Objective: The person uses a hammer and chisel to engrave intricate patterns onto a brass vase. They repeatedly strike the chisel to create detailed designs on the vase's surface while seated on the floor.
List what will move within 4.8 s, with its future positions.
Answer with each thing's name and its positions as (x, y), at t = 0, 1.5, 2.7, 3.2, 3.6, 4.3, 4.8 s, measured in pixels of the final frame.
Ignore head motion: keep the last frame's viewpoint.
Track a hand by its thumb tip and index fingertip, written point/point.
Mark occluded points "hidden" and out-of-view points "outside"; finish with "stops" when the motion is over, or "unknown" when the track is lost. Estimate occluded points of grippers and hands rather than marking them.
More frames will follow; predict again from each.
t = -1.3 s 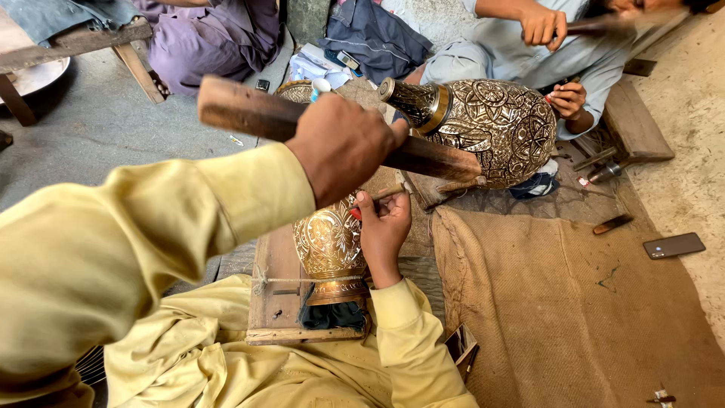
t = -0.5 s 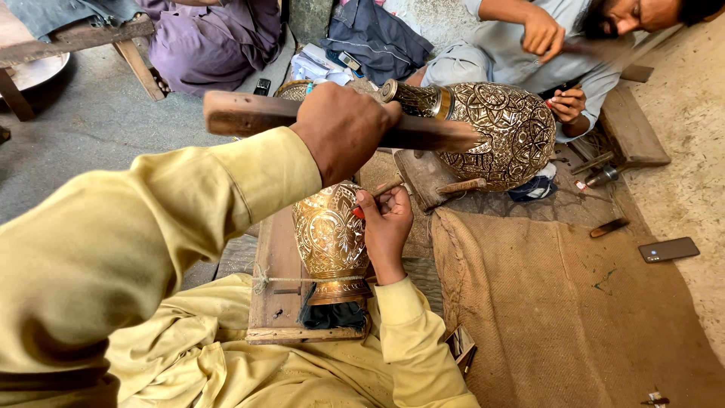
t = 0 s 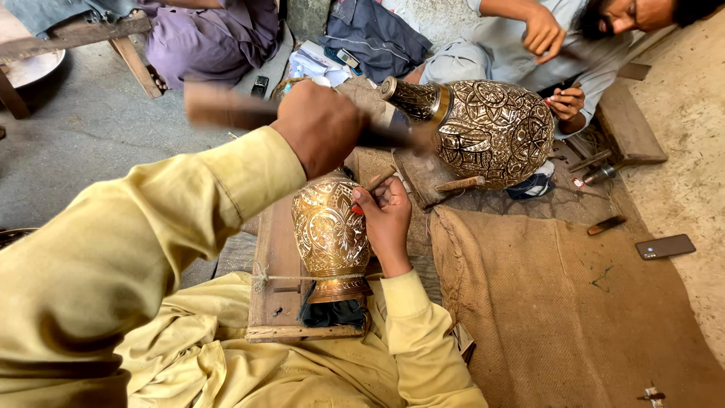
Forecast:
wooden mallet stick: (312, 121) (291, 133) (240, 209) (223, 250) (204, 196) (217, 208) (216, 181)
small metal chisel: (375, 184) (372, 183) (344, 172) (326, 179) stops
left hand: (350, 129)/(345, 133) (325, 139)/(333, 136) (258, 232)/(239, 197) (233, 250)/(241, 208) (228, 207)/(210, 175) (222, 218)/(223, 176) (230, 198)/(216, 151)
right hand: (357, 189)/(368, 185) (355, 193)/(364, 184) (337, 188)/(335, 165) (329, 198)/(316, 177) (327, 197)/(322, 179) (327, 194)/(329, 181) (328, 198)/(334, 184)

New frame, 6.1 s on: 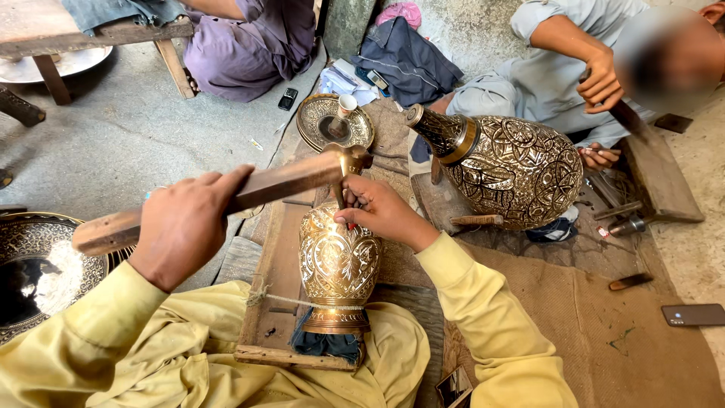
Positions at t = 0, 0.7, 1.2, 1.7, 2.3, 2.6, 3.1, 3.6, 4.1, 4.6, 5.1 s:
wooden mallet stick: (211, 202) (211, 200) (210, 198) (220, 191) (215, 196) (212, 194) (215, 191) (215, 182) (226, 173) (237, 166) (244, 159)
small metal chisel: (340, 197) (342, 195) (345, 196) (346, 195) (347, 193) (349, 195) (349, 192) (352, 192) (355, 190) stops
left hand: (220, 208)/(245, 167) (220, 204)/(247, 167) (226, 200)/(250, 165) (235, 196)/(255, 157) (237, 194)/(250, 150) (227, 196)/(254, 164) (233, 189)/(254, 160) (238, 185)/(258, 149) (238, 182)/(263, 142) (253, 179)/(270, 137) (268, 174)/(265, 125)
right hand: (336, 217)/(338, 202) (336, 216)/(344, 200) (339, 218)/(340, 200) (338, 220)/(343, 203) (342, 218)/(342, 197) (342, 220)/(345, 199) (342, 219)/(343, 194) (345, 215)/(344, 192) (346, 212)/(347, 195) stops

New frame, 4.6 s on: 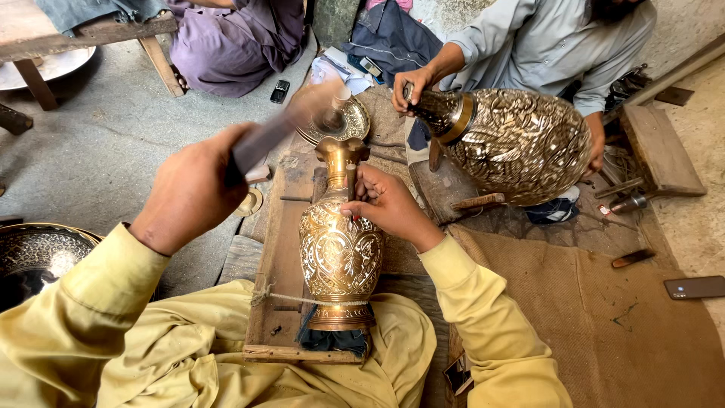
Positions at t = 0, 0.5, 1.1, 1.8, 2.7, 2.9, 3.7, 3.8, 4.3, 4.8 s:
wooden mallet stick: (227, 165) (233, 158) (216, 171) (221, 162) (255, 129) (247, 137) (260, 133) (241, 133) (257, 127) (279, 113)
small metal chisel: (351, 185) (353, 182) (355, 183) (360, 181) (364, 180) (364, 181) (368, 183) (369, 182) stops
left hand: (243, 178)/(259, 133) (259, 172)/(253, 122) (244, 161)/(267, 143) (250, 159)/(267, 137) (272, 151)/(277, 96) (269, 161)/(280, 110) (264, 149)/(285, 122) (264, 144)/(292, 124) (276, 131)/(308, 115) (287, 122)/(320, 104)
right hand: (342, 209)/(346, 190) (345, 205)/(346, 185) (346, 204)/(347, 183) (348, 201)/(351, 183) (350, 202)/(357, 184) (350, 203)/(359, 187) (353, 202)/(362, 184) (354, 198)/(363, 180) stops

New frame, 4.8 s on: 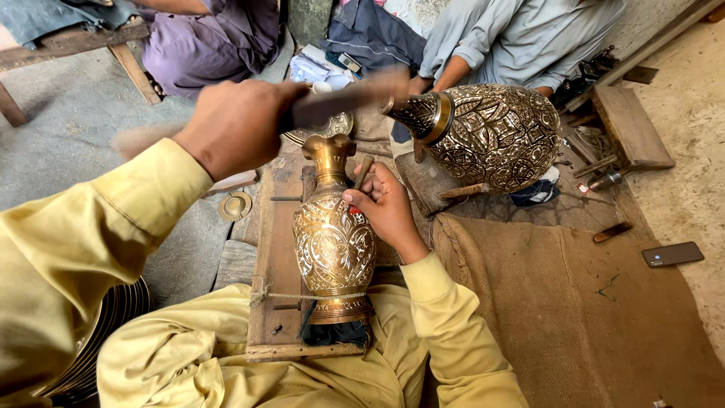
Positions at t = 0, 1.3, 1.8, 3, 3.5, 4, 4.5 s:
wooden mallet stick: (263, 116) (299, 114) (277, 115) (302, 109) (317, 106) (307, 108) (323, 109)
small metal chisel: (361, 177) (370, 176) (371, 179) (371, 178) (375, 181) stops
left hand: (271, 123)/(303, 103) (312, 118)/(322, 101) (313, 120)/(319, 115) (329, 110)/(333, 104) (337, 110)/(342, 101) (345, 108)/(348, 104) (347, 119)/(350, 103)
right hand: (346, 193)/(354, 173) (353, 188)/(363, 170) (349, 190)/(363, 179) (353, 190)/(366, 173) (358, 188)/(370, 173) (356, 190)/(369, 181) (356, 190)/(370, 180)

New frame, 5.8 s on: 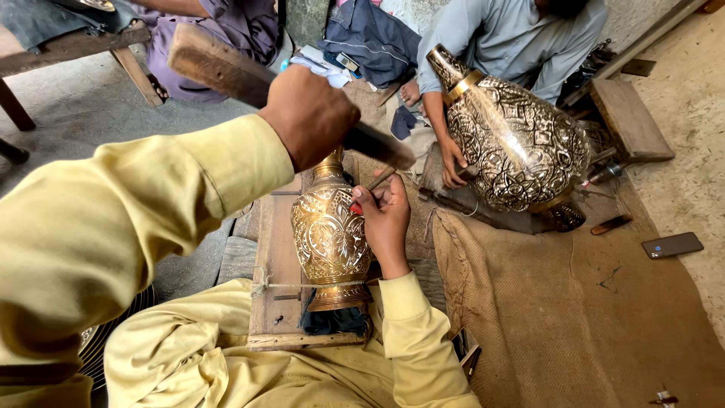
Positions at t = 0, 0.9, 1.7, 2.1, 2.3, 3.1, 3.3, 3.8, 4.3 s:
wooden mallet stick: (294, 100) (338, 105) (316, 104) (339, 99) (345, 100) (352, 102) (333, 102) (322, 103) (322, 116)
left hand: (339, 124)/(331, 127) (349, 122)/(358, 97) (344, 122)/(343, 120) (352, 120)/(358, 96) (356, 112)/(360, 107) (361, 110)/(369, 100) (364, 116)/(368, 113) (353, 127)/(348, 132) (332, 112)/(358, 80)

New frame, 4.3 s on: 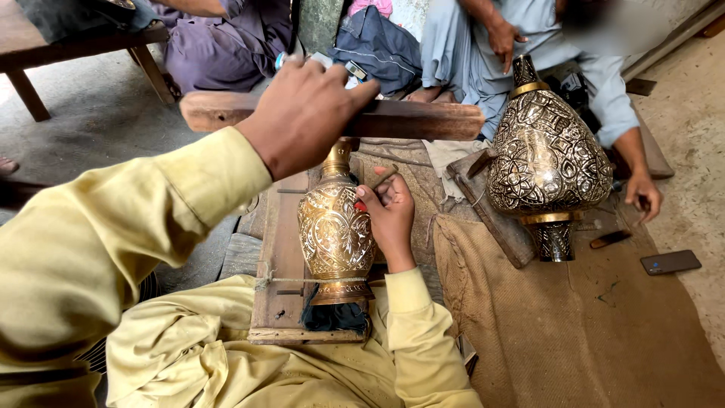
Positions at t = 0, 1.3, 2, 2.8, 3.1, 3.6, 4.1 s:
wooden mallet stick: (331, 117) (258, 217) (249, 228) (246, 220) (228, 217) (203, 225) (194, 148)
small metal chisel: (379, 181) (439, 336) (431, 330) (379, 159) (334, 144) (325, 155) (322, 155)
left hand: (340, 113)/(367, 84) (285, 230)/(273, 209) (277, 237)/(259, 213) (266, 233)/(253, 199) (243, 235)/(235, 190) (216, 222)/(245, 184) (211, 173)/(204, 132)
right hand: (359, 185)/(373, 167) (428, 338)/(435, 328) (425, 340)/(422, 325) (368, 168)/(367, 148) (331, 158)/(322, 134) (327, 172)/(310, 153) (325, 173)/(309, 155)

